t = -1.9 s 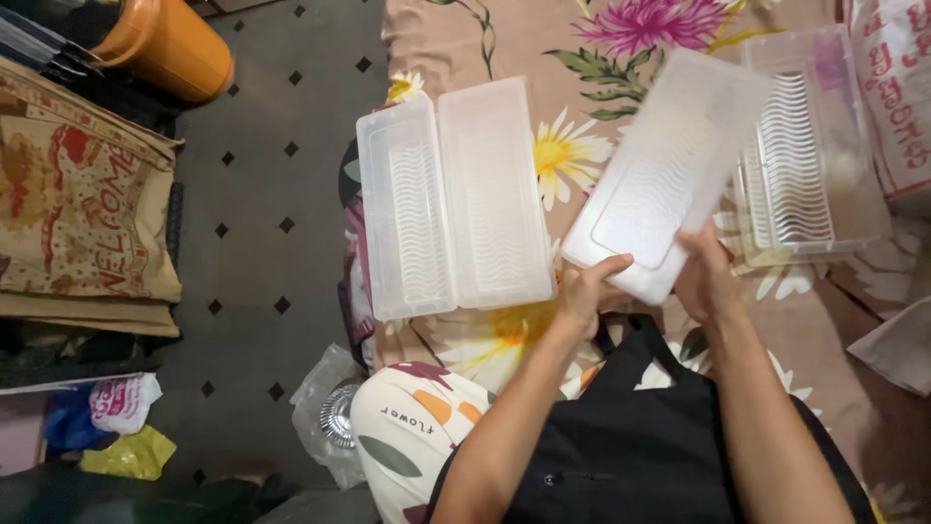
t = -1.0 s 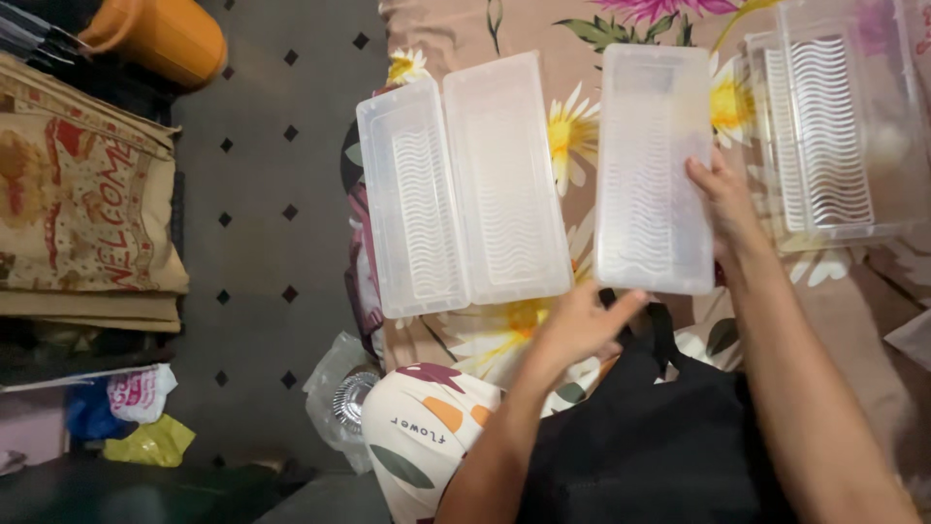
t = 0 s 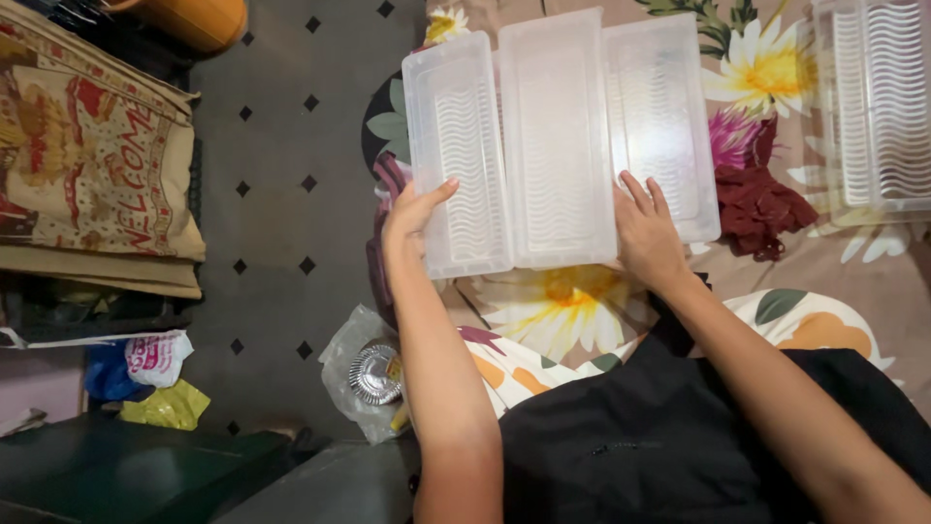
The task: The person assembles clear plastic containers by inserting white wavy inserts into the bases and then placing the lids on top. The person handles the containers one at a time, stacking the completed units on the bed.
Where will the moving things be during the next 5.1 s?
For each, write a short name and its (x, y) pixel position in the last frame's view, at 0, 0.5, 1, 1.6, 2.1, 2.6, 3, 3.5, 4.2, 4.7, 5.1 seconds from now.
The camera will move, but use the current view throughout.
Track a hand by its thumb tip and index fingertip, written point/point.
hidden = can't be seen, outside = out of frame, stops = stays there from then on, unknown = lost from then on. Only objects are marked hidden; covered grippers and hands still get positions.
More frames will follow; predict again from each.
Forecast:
clear container base with wavy insert: (883, 102) (883, 102) (883, 102) (883, 102) (868, 102) (684, 95) (663, 116) (687, 123) (687, 114) (690, 122) (697, 120)
clear plastic lid: hidden hidden hidden hidden hidden (899, 100) (878, 103) (762, 78) (714, 95) (727, 104) (746, 107)
clear lidded container with wavy insert: (457, 154) (462, 154) (463, 153) (477, 161) stops
left hand: (456, 181)/(450, 169) (461, 186)/(454, 169) (470, 170)/(413, 151) (489, 155)/(443, 125) (872, 147)/(803, 119) (709, 130)/(667, 107) (678, 175)/(649, 144) (682, 157)/(659, 135) (693, 159)/(653, 133) (738, 196)/(690, 156) (755, 202)/(713, 171)
right hand: (605, 247)/(608, 182) (579, 252)/(591, 193) (608, 210)/(620, 169) (751, 178)/(771, 156) (893, 169)/(896, 164) (855, 193)/outside (878, 194)/outside (758, 192)/(739, 158) (716, 217)/(737, 174) (823, 195)/(789, 178) (774, 218)/(778, 187)

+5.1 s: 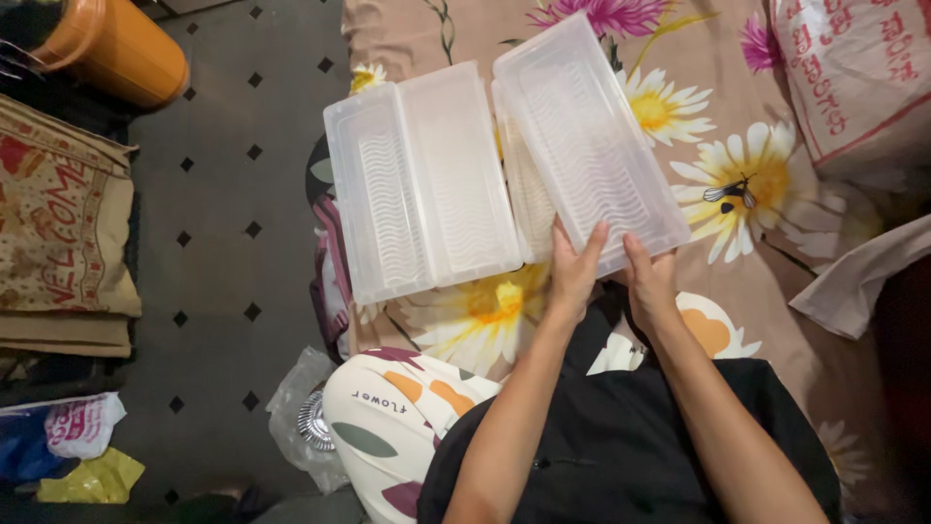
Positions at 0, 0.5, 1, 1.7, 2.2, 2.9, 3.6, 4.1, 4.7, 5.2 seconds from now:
clear container base with wavy insert: (589, 153) (643, 151) (657, 167) (661, 173) (604, 150) (606, 140) (580, 161) (603, 162) (643, 147) (639, 137)
clear plastic lid: (595, 144) (645, 145) (657, 163) (661, 165) (606, 141) (613, 135) (583, 156) (605, 156) (644, 143) (640, 133)
maroon cloth: (662, 235) (662, 235) (662, 235) (662, 235) (662, 235) (662, 235) (776, 185) (781, 199) stops
left hand: (606, 224)/(580, 198) (608, 241)/(586, 217) (621, 266)/(558, 228) (586, 221)/(558, 202) (585, 171)/(527, 158) (600, 179)/(545, 141) (571, 195)/(526, 159) (590, 203)/(549, 165) (562, 204)/(540, 183) (458, 185)/(432, 172)
right hand: (626, 237)/(632, 210) (666, 232)/(643, 209) (671, 203)/(645, 185) (722, 207)/(687, 182) (694, 225)/(666, 186) (664, 211)/(660, 182) (728, 219)/(761, 183) (653, 172)/(626, 180) (676, 160)/(688, 161) (499, 219)/(504, 204)

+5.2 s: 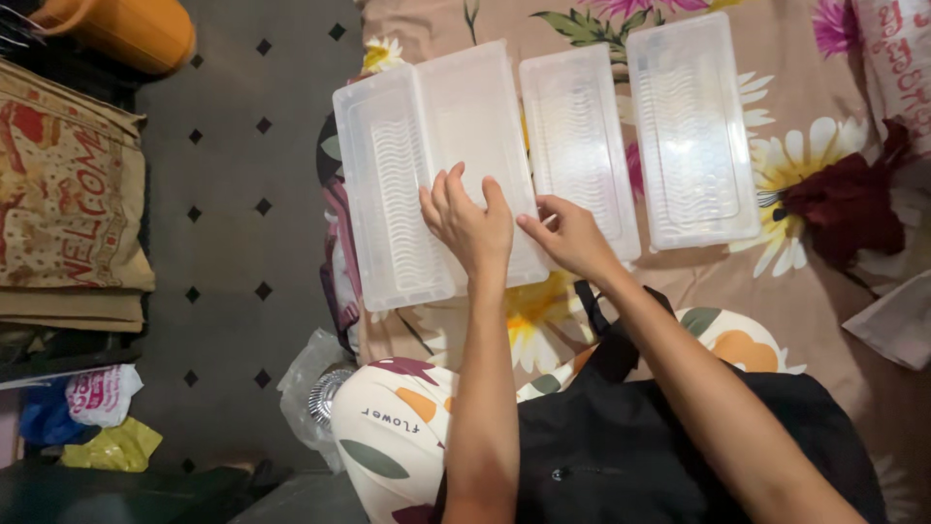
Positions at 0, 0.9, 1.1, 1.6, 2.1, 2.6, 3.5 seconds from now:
clear lidded container with wavy insert: (482, 160) (708, 126) (699, 125) (707, 120) stops
clear lidded container with wavy insert: (391, 186) (391, 186) (391, 186) (402, 183) (562, 141) (571, 143) (589, 143)
clear lidded container with wavy insert: hidden hidden hidden hidden (402, 190) (419, 184) (488, 164)
left hand: (487, 185)/(459, 169) (609, 263)/(616, 202) (609, 268)/(607, 206) (378, 228)/(370, 223) (532, 191)/(517, 177) (397, 212)/(391, 229) (480, 199)/(432, 182)
right hand: (530, 220)/(535, 203) (783, 162)/(775, 147) (766, 160)/(771, 144) (463, 241)/(469, 219) (618, 201)/(626, 179) (592, 208)/(612, 170) (690, 152)/(758, 128)

